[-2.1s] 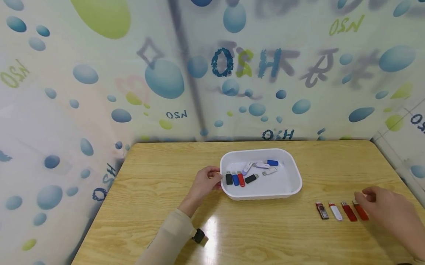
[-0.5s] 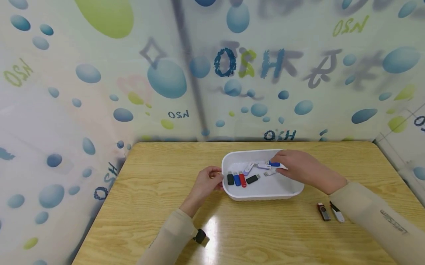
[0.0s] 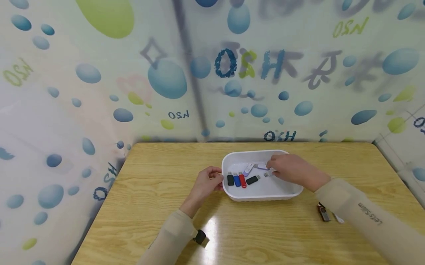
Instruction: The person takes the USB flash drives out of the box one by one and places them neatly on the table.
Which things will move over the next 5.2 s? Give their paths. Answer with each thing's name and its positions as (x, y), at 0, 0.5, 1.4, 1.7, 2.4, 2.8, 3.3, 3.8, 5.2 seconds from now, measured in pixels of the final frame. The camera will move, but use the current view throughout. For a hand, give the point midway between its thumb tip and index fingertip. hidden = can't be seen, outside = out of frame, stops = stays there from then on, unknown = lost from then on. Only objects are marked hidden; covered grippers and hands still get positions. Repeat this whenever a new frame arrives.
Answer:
silver-white USB flash drive: (269, 174) (268, 174) (268, 174) (270, 173) (281, 170) (302, 168) (331, 173) (360, 187) (374, 209)
right hand: (267, 173) (265, 177) (268, 176) (269, 175) (279, 174) (300, 172) (326, 178) (357, 190) (374, 210)

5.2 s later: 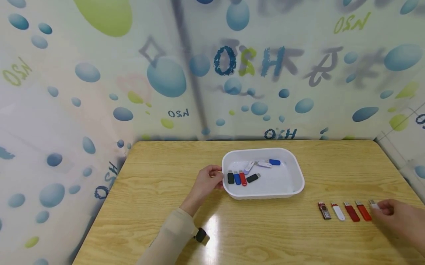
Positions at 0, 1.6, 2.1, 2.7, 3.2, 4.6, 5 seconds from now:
right hand: (375, 208) (380, 203) (367, 185) (316, 167) (295, 164) (258, 163) (257, 166)

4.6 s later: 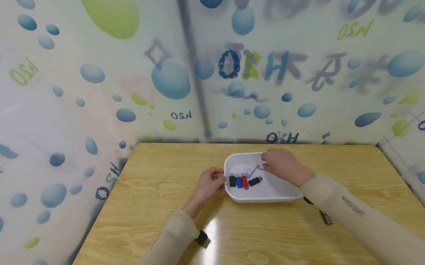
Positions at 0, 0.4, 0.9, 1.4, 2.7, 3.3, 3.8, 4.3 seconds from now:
white USB flash drive: (262, 166) (261, 166) (263, 167) (262, 167) hidden (280, 161) (304, 164) (338, 173)

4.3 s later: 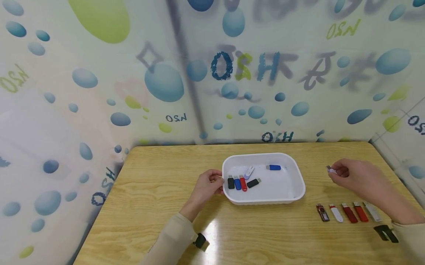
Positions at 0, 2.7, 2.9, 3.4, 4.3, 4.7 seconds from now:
white USB flash drive: (332, 171) hidden hidden hidden (386, 212) (386, 212)

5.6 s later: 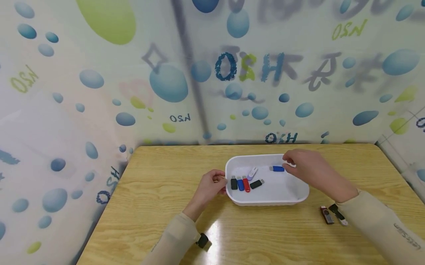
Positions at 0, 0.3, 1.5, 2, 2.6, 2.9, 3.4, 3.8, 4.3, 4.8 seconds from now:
blue USB flash drive: (278, 169) (278, 169) hidden hidden (274, 168) (276, 164) (285, 165) (294, 168) (316, 178) (351, 189)
right hand: (281, 166) (271, 166) (270, 168) (270, 168) (272, 170) (273, 168) (280, 169) (290, 173) (311, 181) (347, 193)

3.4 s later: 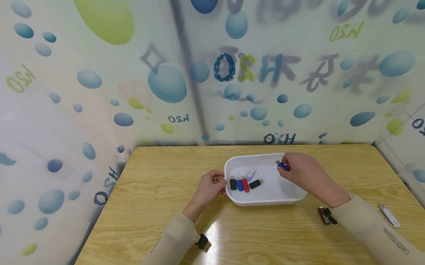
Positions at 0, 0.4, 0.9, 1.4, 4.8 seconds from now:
blue USB flash drive: (283, 166) (292, 169) (314, 178) (349, 190) hidden
right hand: (279, 169) (289, 173) (309, 182) (345, 194) unknown

